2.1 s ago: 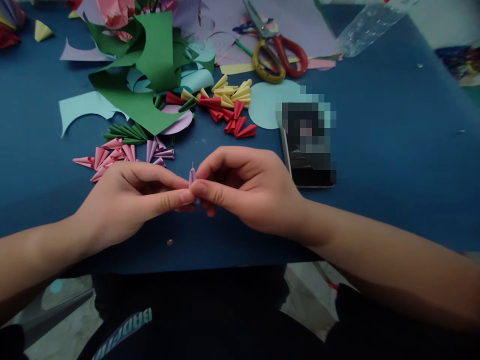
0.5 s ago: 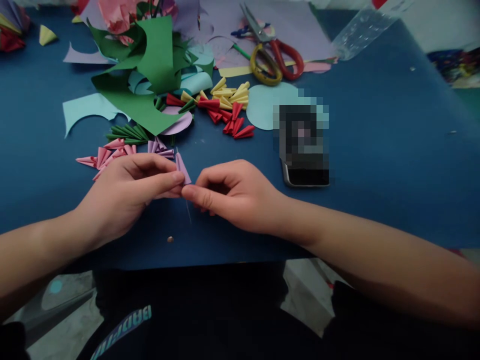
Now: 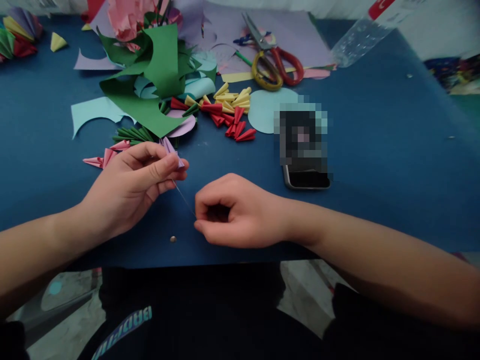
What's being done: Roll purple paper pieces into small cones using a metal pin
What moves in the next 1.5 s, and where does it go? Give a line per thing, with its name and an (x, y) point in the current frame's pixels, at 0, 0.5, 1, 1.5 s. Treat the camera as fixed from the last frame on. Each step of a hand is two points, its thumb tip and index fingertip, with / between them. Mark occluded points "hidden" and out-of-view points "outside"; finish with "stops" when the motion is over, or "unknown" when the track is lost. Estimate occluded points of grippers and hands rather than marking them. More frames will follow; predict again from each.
small purple paper cone: (173, 153) (176, 159) (195, 175) (199, 180)
thin metal pin: (184, 199) (194, 199) (194, 199) hidden
left hand: (190, 154)/(169, 165) (187, 144)/(183, 157) (207, 183)/(198, 177) (203, 196)/(200, 183)
right hand: (200, 227)/(216, 233) (196, 185)/(208, 189) (199, 178)/(192, 182) (209, 179)/(190, 182)

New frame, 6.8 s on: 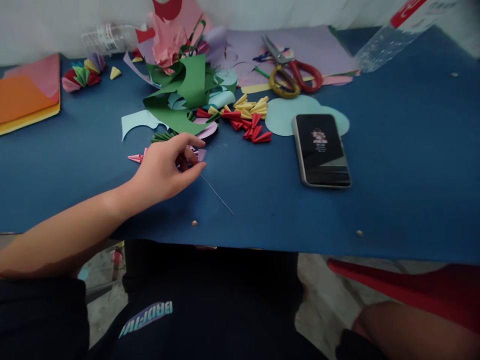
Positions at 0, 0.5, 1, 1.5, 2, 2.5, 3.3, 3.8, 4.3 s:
thin metal pin: (217, 195) (217, 195) (217, 195) (217, 195) (217, 195) hidden hidden (208, 184) (213, 192)
left hand: (201, 165)/(203, 150) (201, 167)/(203, 152) (192, 164)/(196, 156) (198, 163)/(198, 160) (195, 157)/(193, 161) (202, 157)/(201, 141) (204, 162)/(198, 145) (202, 156)/(193, 127) (193, 155)/(184, 140)

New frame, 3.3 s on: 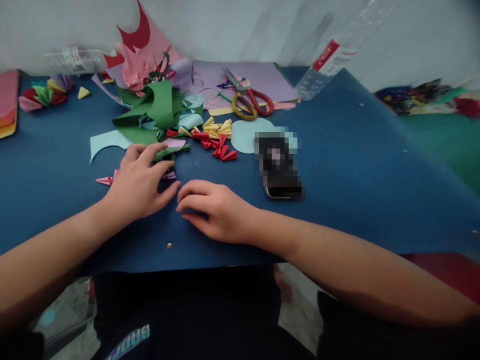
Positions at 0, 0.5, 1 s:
left hand: (178, 183)/(173, 165) (177, 176)/(167, 148) (167, 176)/(159, 160)
right hand: (185, 211)/(179, 216) (182, 203)/(191, 206) (183, 146)/(176, 151)

